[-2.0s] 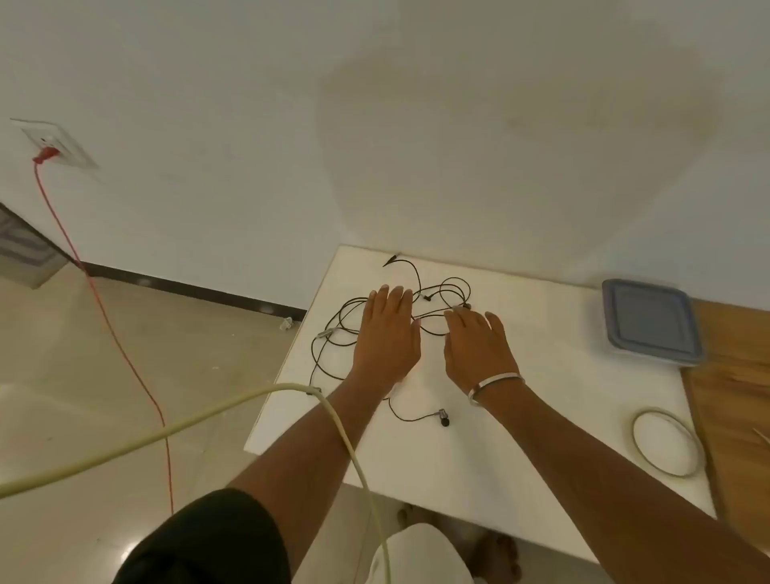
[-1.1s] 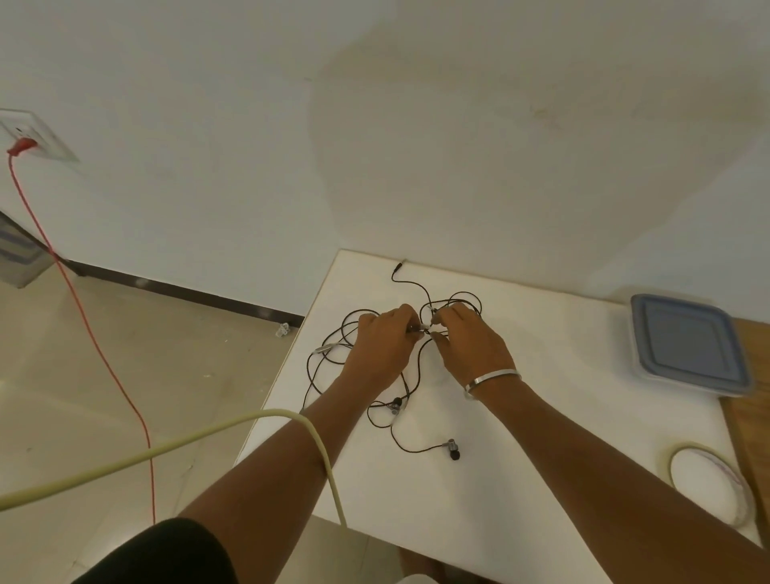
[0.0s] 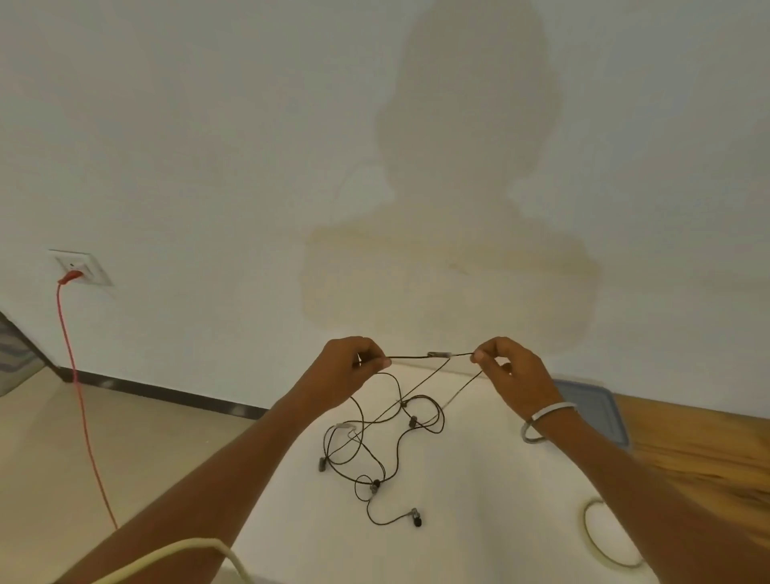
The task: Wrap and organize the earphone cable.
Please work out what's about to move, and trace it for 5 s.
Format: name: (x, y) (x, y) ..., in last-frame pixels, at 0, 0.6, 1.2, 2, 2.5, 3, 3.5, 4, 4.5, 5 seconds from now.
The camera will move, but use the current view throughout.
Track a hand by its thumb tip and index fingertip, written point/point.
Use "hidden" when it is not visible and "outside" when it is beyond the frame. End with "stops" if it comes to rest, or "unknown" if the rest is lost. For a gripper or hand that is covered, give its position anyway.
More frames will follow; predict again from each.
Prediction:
black earphones with straight plug: (427, 367) (441, 368) (481, 339) (447, 389) (486, 380) (463, 403) (448, 408) (419, 392) (424, 403) (452, 405)
left hand: (387, 359)/(384, 365) (435, 355)/(428, 362) (365, 332)/(366, 340) (466, 332)/(471, 354) (438, 378)/(448, 401) (434, 385)/(446, 404) (448, 366)/(470, 370) (412, 341)/(419, 326) (433, 380)/(453, 381) (448, 397)/(474, 412)
right hand: (478, 353)/(476, 360) (457, 356)/(449, 363) (605, 347)/(591, 353) (401, 394)/(389, 415) (547, 336)/(527, 348) (537, 382)/(529, 408) (456, 410)/(442, 427) (425, 459)/(412, 466) (429, 443)/(429, 449) (468, 369)/(463, 371)

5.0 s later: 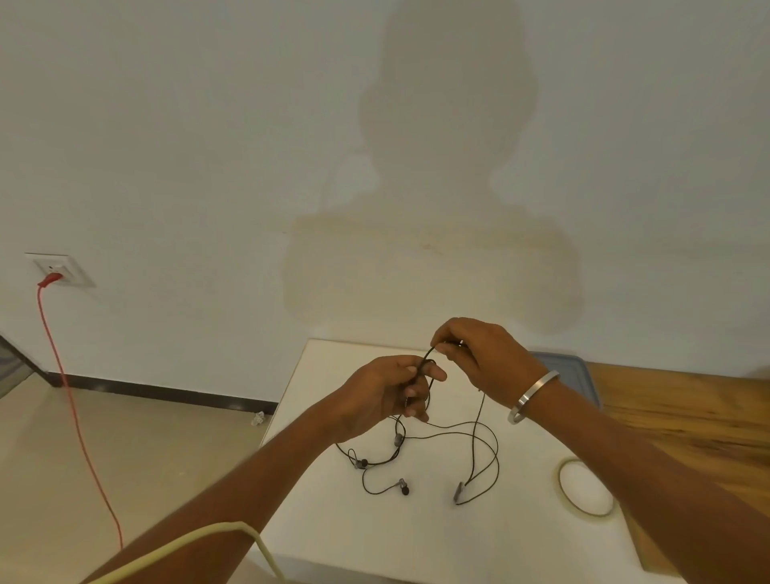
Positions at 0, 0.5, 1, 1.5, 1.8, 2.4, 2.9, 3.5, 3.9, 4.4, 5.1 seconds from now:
black earphones with straight plug: (425, 376) (420, 365) (396, 370) (416, 383) (419, 396) (413, 356) (396, 371) (420, 390) (415, 358) (398, 341) (422, 384)
left hand: (420, 369)/(445, 381) (414, 338)/(436, 349) (394, 326)/(416, 330) (412, 366)/(432, 377) (422, 371)/(445, 379) (410, 329)/(436, 328) (399, 353)/(421, 355) (424, 363)/(447, 378) (410, 325)/(437, 337) (396, 312)/(418, 308) (431, 362)/(450, 376)
right hand: (439, 341)/(435, 345) (433, 381)/(428, 398) (413, 445)/(397, 446) (425, 360)/(427, 360) (433, 337)/(426, 341) (415, 397)/(406, 422) (422, 398)/(411, 411) (438, 338)/(439, 345) (438, 366)/(432, 390) (407, 426)/(398, 434) (447, 340)/(442, 339)

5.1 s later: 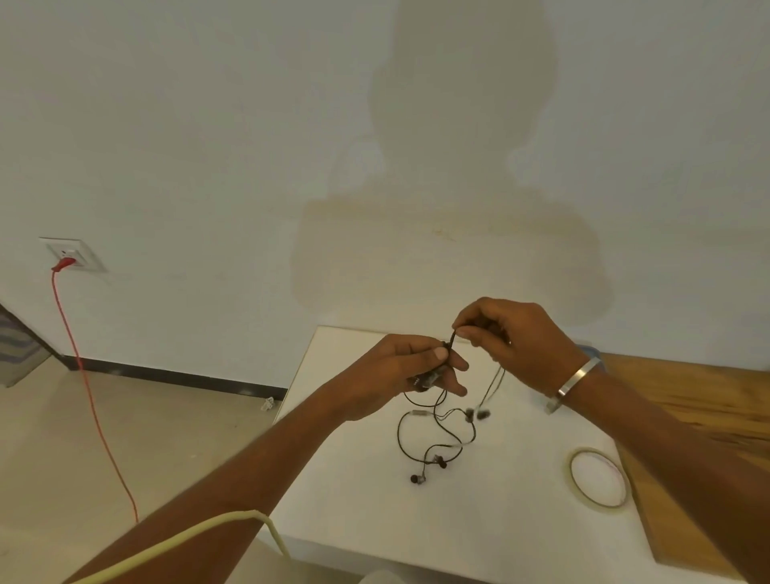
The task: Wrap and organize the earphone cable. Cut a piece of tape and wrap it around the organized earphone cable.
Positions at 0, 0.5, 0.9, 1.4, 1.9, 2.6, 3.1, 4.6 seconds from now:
black earphones with straight plug: (434, 371) (431, 323) (415, 302) (440, 348) (437, 357) (430, 337) (439, 344) (453, 399)
left hand: (444, 349)/(463, 363) (425, 290)/(447, 298) (420, 278)/(442, 277) (437, 338)/(454, 356) (443, 330)/(451, 361) (416, 305)/(422, 325) (415, 317)/(424, 338) (456, 395)/(468, 405)
right hand: (461, 327)/(455, 326) (454, 332)/(445, 350) (433, 386)/(417, 391) (460, 340)/(456, 345) (458, 325)/(448, 329) (448, 342)/(425, 348) (465, 341)/(452, 358) (470, 422)/(467, 408)

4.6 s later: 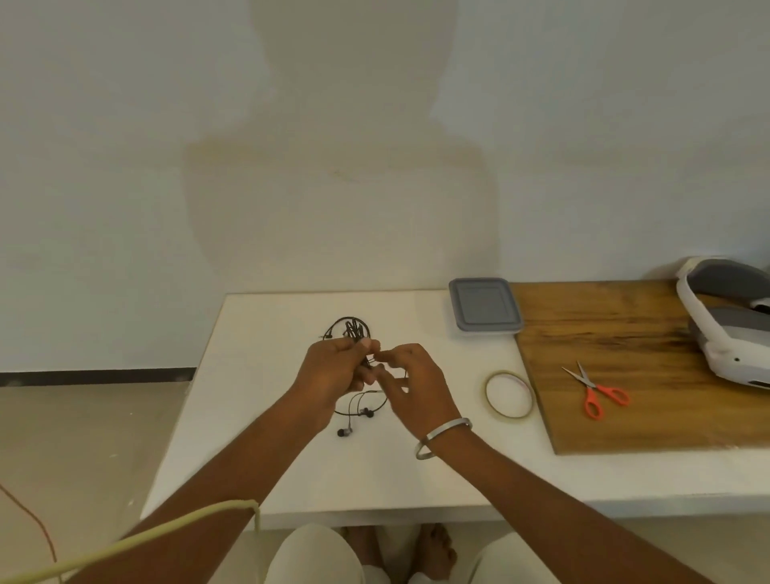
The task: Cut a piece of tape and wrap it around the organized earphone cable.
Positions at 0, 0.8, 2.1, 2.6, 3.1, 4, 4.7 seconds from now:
black earphones with straight plug: (359, 347) (402, 364) (414, 337) (431, 369) (441, 402) (434, 411) (434, 411)
roll of clear tape: (509, 395) (508, 393) (457, 356) (493, 342) (505, 343) (431, 315) (356, 303)
left hand: (366, 342)/(379, 350) (407, 374)/(411, 380) (417, 344)/(428, 345) (418, 397)/(445, 384) (427, 426)/(441, 412) (424, 310)/(426, 296) (386, 305)/(374, 271)
right hand: (382, 367)/(380, 353) (505, 380)/(504, 369) (455, 353)/(444, 334) (500, 333)/(490, 307) (508, 334)/(498, 308) (438, 302)/(422, 273) (385, 273)/(386, 274)

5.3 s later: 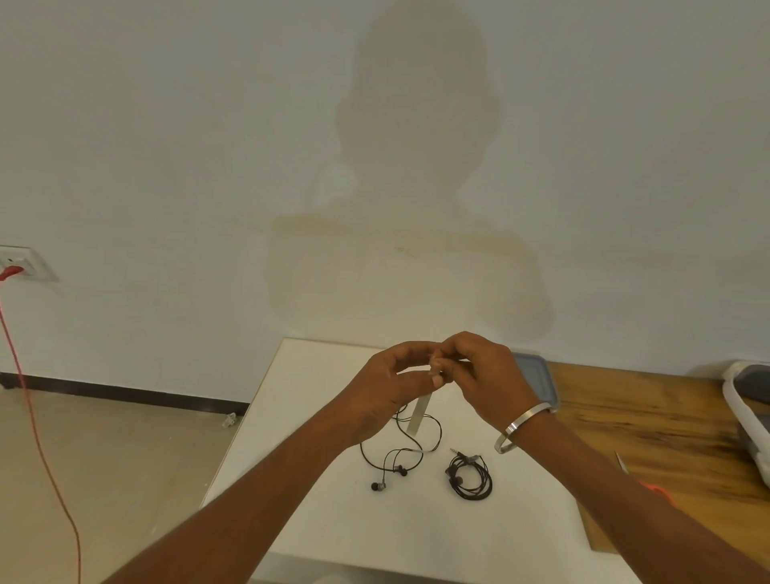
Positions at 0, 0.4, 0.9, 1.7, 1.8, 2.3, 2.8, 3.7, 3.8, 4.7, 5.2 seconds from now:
roll of clear tape: (421, 401) (430, 405) (424, 415) (420, 430) (418, 431) (418, 435) (418, 439) (422, 460) (422, 464) (432, 469) (433, 474)
left hand: (442, 379)/(445, 350) (449, 385)/(441, 354) (446, 387)/(431, 363) (448, 407)/(452, 397) (449, 411)/(453, 393) (453, 414)/(453, 388) (454, 406)/(457, 385) (446, 416)/(458, 397) (446, 420)/(458, 396) (458, 455)/(463, 408) (459, 446)/(461, 408)
right hand: (441, 357)/(437, 362) (441, 360)/(438, 361) (437, 360)/(436, 361) (444, 363)/(443, 367) (445, 363)/(443, 369) (443, 366)/(443, 371) (448, 363)/(445, 367) (445, 377)/(445, 382) (444, 379)/(444, 383) (445, 388)/(446, 391) (447, 392)/(448, 395)

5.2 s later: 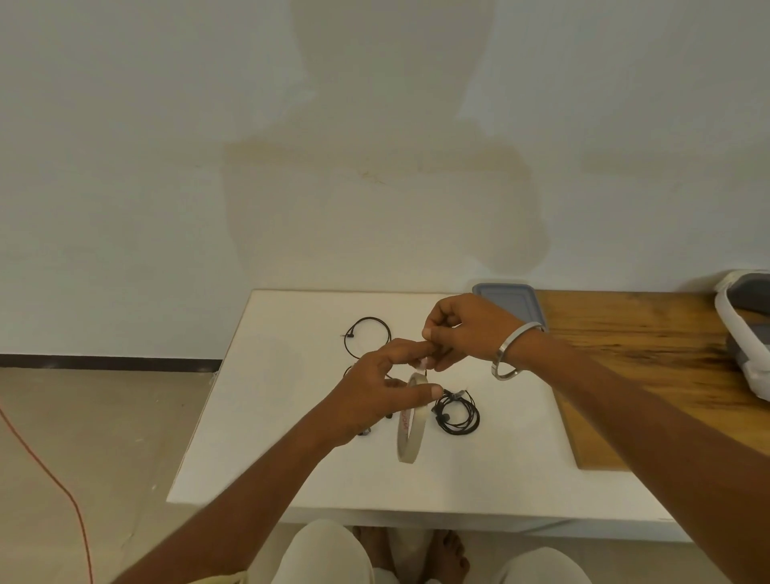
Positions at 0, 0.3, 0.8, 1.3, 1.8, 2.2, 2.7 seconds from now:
roll of clear tape: (413, 419) (431, 427) (476, 449) (510, 454) (513, 446) stops
left hand: (439, 388)/(440, 347) (453, 400)/(452, 362) (490, 421)/(492, 394) (527, 426)/(520, 398) (527, 414)/(520, 388) stops
right hand: (425, 332)/(427, 335) (437, 348)/(437, 352) (477, 382)/(474, 380) (604, 384)/(605, 379) (618, 413)/(644, 417) (601, 419)/(651, 419) (609, 414)/(638, 441)

